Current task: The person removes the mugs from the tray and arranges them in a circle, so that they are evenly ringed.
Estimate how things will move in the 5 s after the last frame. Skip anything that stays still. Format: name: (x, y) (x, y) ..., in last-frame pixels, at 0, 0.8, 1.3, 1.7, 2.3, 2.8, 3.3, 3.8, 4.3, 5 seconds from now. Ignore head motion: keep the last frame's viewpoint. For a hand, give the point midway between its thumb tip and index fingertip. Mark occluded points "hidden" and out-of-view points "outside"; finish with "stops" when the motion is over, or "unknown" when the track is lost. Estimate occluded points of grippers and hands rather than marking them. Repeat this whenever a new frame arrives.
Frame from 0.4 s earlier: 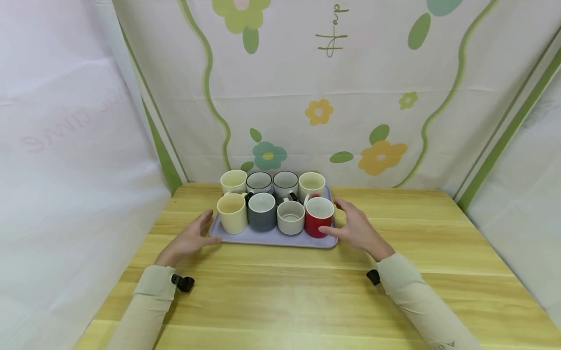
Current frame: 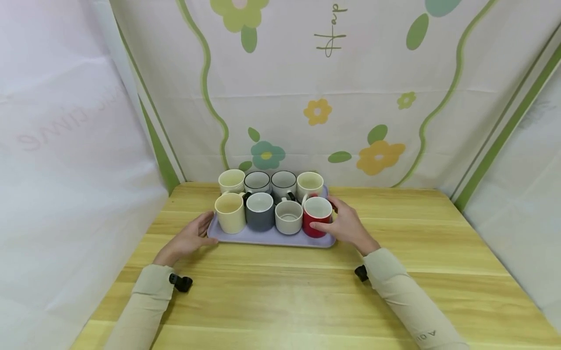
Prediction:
red mug: (317, 217) (317, 217) (318, 218) (325, 214) (357, 204) (383, 196) (385, 192) (387, 194) stops
right hand: (317, 213) (316, 211) (317, 213) (325, 209) (359, 198) (388, 188) (388, 185) (392, 186) stops

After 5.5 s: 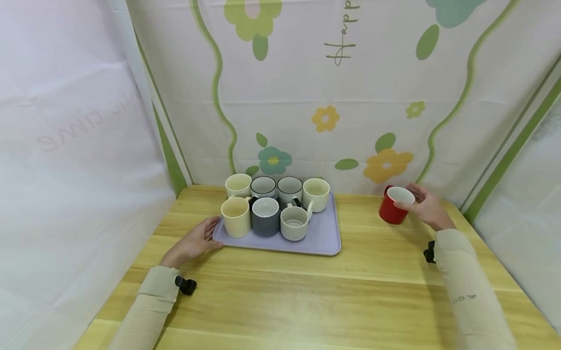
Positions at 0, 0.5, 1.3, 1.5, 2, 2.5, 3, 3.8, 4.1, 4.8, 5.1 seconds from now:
short off-white mug: (294, 224) (294, 224) (294, 224) (294, 224) (294, 224) (294, 224) (295, 226) (313, 227) (333, 227) (373, 224) (375, 225)
right hand: (405, 194) (397, 190) (331, 213) (316, 218) (298, 225) (294, 224) (294, 225) (315, 227) (336, 226) (377, 222) (379, 222)

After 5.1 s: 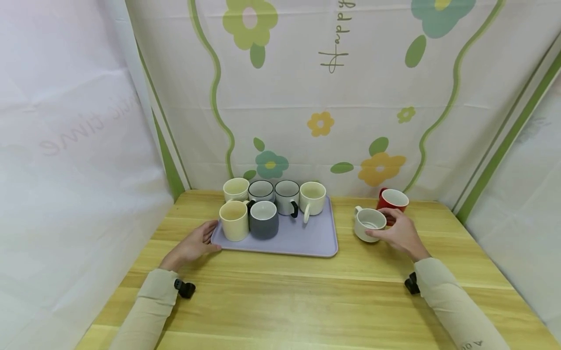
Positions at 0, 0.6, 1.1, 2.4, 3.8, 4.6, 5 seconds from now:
right hand: (374, 223) (379, 224) (379, 221) (370, 211) (269, 215) (263, 216) (265, 220)

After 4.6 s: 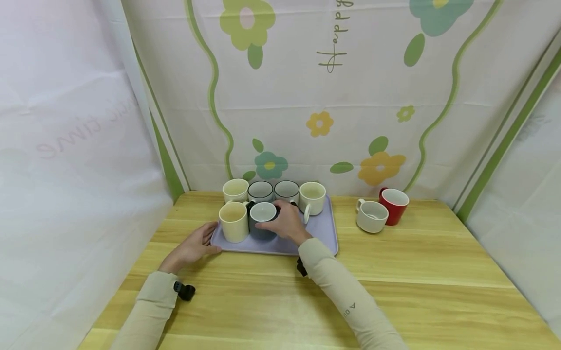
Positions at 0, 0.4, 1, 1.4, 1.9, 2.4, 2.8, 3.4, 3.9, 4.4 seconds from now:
dark gray mug: (263, 221) (266, 225) (287, 232) (319, 234) (376, 240) (413, 241) (416, 238) (421, 227) (420, 219) (421, 214)
right hand: (262, 217) (264, 221) (287, 229) (320, 231) (380, 237) (421, 234) (426, 232) (437, 228) (437, 221) (437, 217)

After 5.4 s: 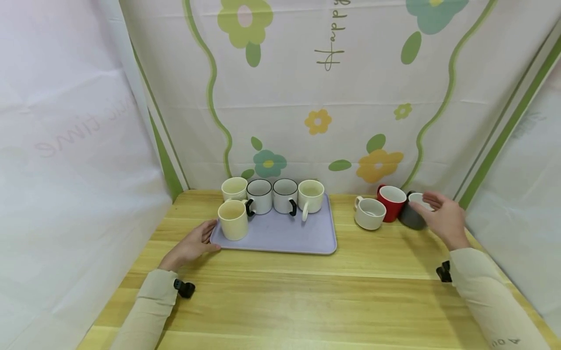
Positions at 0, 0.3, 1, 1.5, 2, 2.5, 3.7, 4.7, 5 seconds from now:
tall pale yellow mug: (232, 220) (232, 220) (232, 220) (232, 220) (233, 220) (232, 219) (264, 229) (379, 240) (425, 241)
right hand: (419, 199) (378, 196) (285, 205) (244, 216) (229, 217) (230, 215) (264, 223) (385, 232) (435, 233)

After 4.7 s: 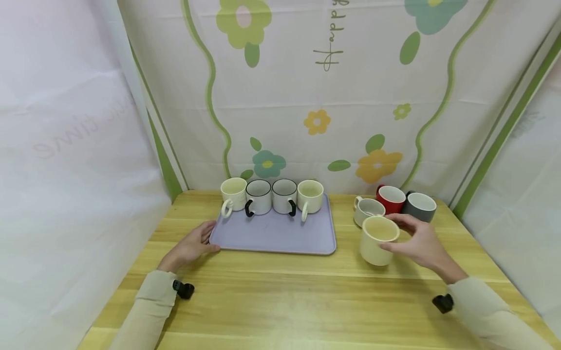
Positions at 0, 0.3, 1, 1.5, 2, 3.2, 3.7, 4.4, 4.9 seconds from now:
tall pale yellow mug: (379, 240) (424, 241) (444, 232) stops
right hand: (384, 232) (434, 233) (458, 226) (457, 228) (453, 215) (318, 213) (301, 215) (313, 215) (321, 216)

